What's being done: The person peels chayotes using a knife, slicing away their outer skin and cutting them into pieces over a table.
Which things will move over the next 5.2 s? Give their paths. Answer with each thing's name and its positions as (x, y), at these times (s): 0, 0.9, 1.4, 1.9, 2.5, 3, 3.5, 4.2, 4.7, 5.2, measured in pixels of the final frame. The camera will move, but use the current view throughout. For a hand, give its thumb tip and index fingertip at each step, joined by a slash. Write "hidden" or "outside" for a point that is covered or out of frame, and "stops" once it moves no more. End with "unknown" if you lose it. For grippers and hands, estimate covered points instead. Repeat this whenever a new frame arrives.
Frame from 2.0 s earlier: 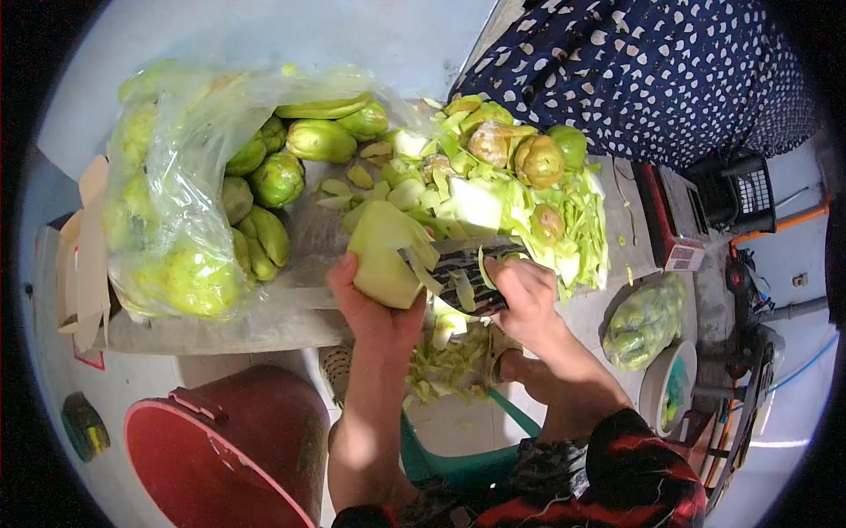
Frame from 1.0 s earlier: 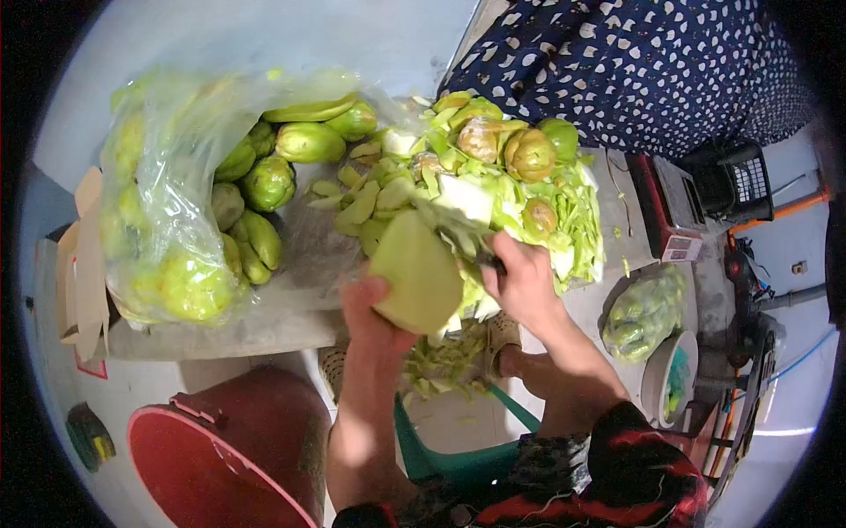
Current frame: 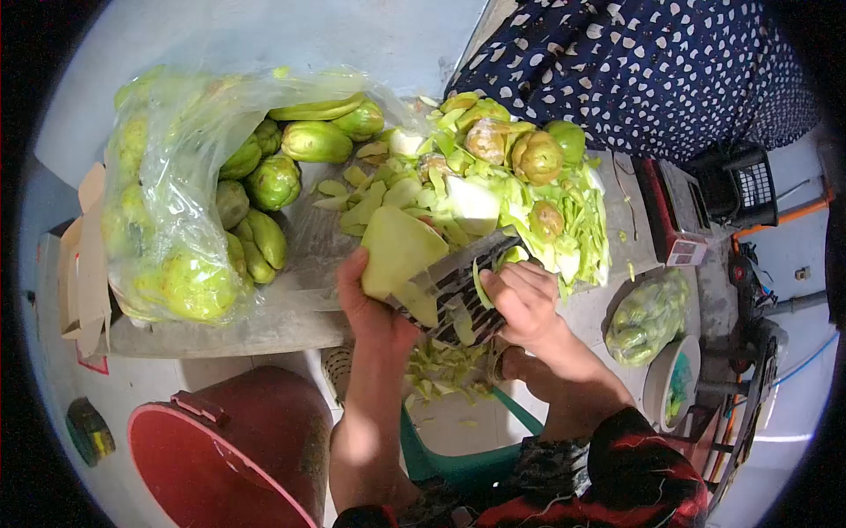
peeled pale green chayote: (398, 251) (397, 266) (415, 271) (397, 248) (401, 255) (407, 266) (394, 258) (396, 261) (402, 266) (392, 255)
wide dark-bladed knife: (459, 286) (462, 274) (471, 225) (454, 285) (455, 286) (468, 269) (465, 236) (461, 251) (461, 262) (462, 273)
left hand: (349, 249)/(403, 215) (356, 262)/(399, 227) (375, 263)/(423, 230) (358, 242)/(394, 219) (361, 245)/(396, 221) (371, 255)/(406, 226) (341, 244)/(383, 219) (353, 248)/(392, 220) (368, 250)/(398, 221) (341, 239)/(386, 216)
right hand: (485, 294)/(490, 279) (486, 301)/(494, 275) (501, 262)/(508, 249) (485, 296)/(483, 275) (478, 308)/(487, 279) (482, 293)/(490, 272) (491, 272)/(497, 255) (487, 284)/(489, 262) stops

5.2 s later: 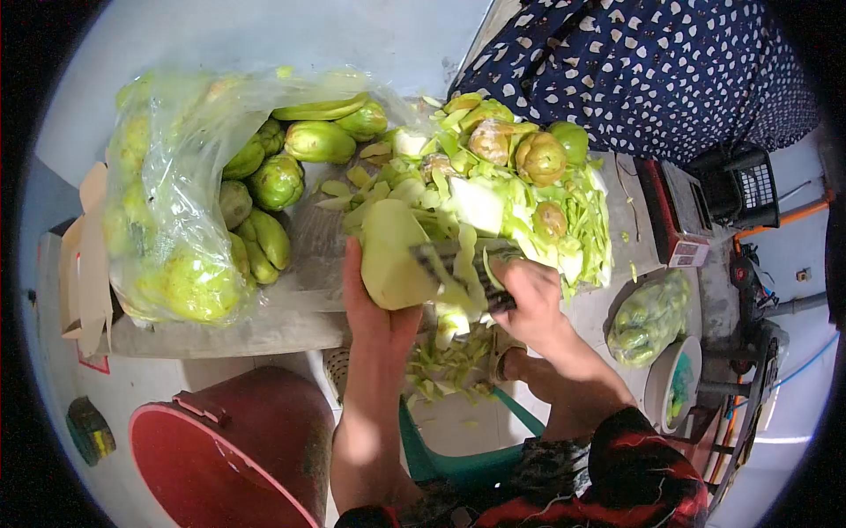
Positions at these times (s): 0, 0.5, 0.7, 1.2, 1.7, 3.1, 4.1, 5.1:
peeled pale green chayote: (397, 256) (400, 247) (395, 255) (408, 263) (404, 260) (391, 249) (393, 254) (420, 273)
wide dark-bladed knife: (467, 275) (454, 291) (460, 263) (466, 262) (473, 235) (450, 296) (452, 279) (471, 254)
left hand: (345, 240)/(390, 217) (367, 248)/(406, 227) (356, 246)/(390, 222) (375, 264)/(394, 221) (367, 262)/(407, 227) (345, 249)/(400, 219) (353, 253)/(401, 222) (389, 278)/(424, 228)
right hand: (491, 291)/(495, 268) (479, 297)/(482, 282) (481, 290)/(489, 266) (490, 289)/(493, 273) (499, 271)/(510, 258) (482, 304)/(482, 291) (481, 301)/(480, 271) (493, 288)/(505, 264)

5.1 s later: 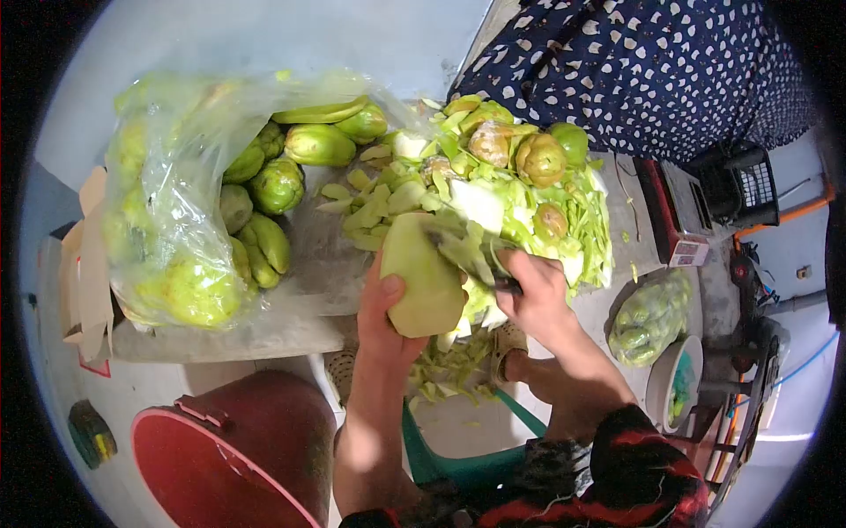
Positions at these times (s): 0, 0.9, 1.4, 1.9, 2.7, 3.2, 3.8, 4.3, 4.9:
peeled pale green chayote: (422, 276) (395, 258) (400, 256) (400, 256) (416, 274) (414, 272) (394, 256) (395, 257) (399, 268)
wide dark-bladed knife: (472, 256) (466, 287) (451, 296) (459, 291) (472, 270) (472, 275) (458, 288) (452, 297) (464, 266)
left hand: (391, 282)/(425, 231) (349, 245)/(392, 221) (351, 253)/(409, 224) (359, 254)/(403, 224) (382, 264)/(431, 219) (379, 265)/(433, 230) (351, 249)/(395, 223) (350, 248)/(403, 226) (358, 250)/(400, 220)
right hand: (495, 291)/(506, 266) (492, 290)/(497, 285) (478, 297)/(483, 294) (488, 305)/(488, 277) (491, 295)/(502, 271) (500, 294)/(506, 273) (490, 297)/(490, 279) (483, 301)/(482, 290) (483, 299)/(491, 270)

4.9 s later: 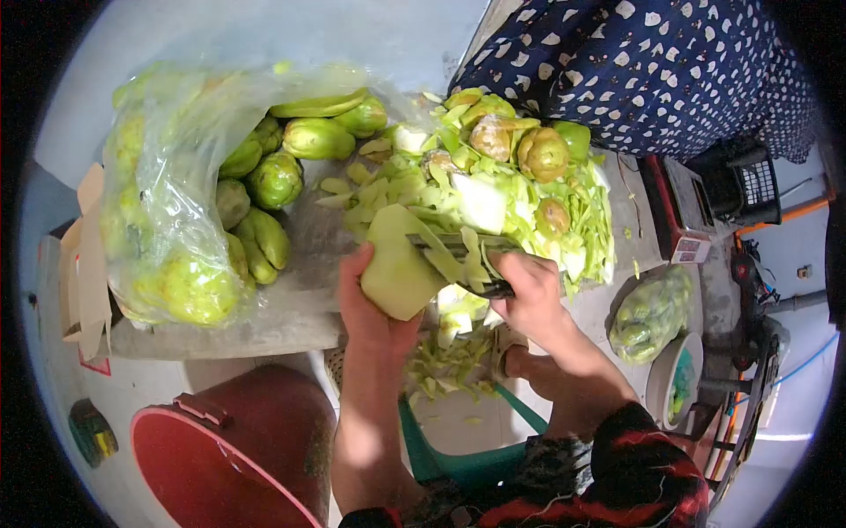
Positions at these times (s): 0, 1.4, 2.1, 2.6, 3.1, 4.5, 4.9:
peeled pale green chayote: (399, 264) (405, 252) (407, 265) (424, 278) (392, 244) (355, 187) (362, 180)
wide dark-bladed knife: (465, 261) (454, 295) (464, 278) (475, 234) (474, 213) (509, 233) (524, 212)
left hand: (357, 245)/(400, 214) (365, 245)/(417, 221) (372, 254)/(415, 222) (393, 271)/(437, 232) (385, 241)/(372, 208) (416, 266)/(417, 204) (379, 185)/(331, 155)
right hand: (485, 295)/(493, 266) (489, 292)/(489, 285) (495, 290)/(493, 268) (501, 274)/(509, 252) (507, 264)/(512, 224) (534, 288)/(541, 286) (543, 260)/(562, 261)

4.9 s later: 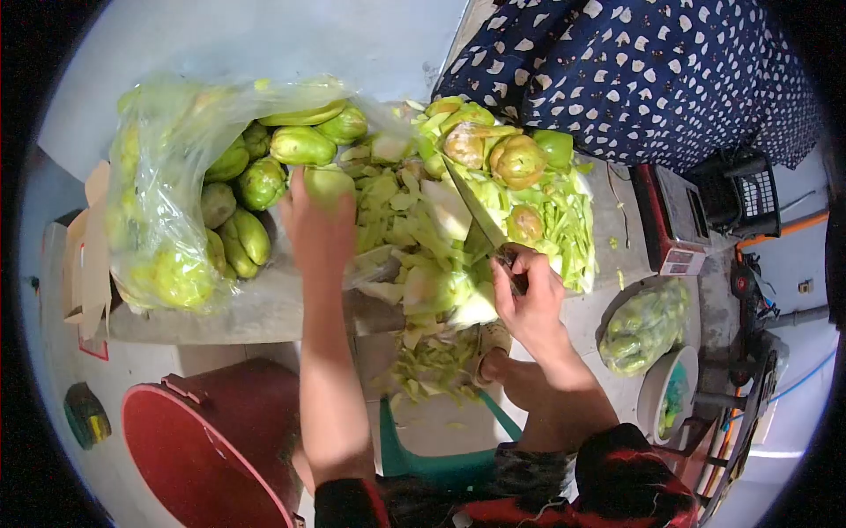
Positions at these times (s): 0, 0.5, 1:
peeled pale green chayote: (329, 186) (339, 193) (369, 274)
wide dark-bladed knife: (478, 218) (461, 242) (428, 293)
left hand: (345, 191)/(304, 163) (347, 177)/(317, 159) (329, 243)/(352, 233)
right hand: (497, 266)/(515, 268) (474, 288)/(489, 268) (430, 339)/(450, 319)

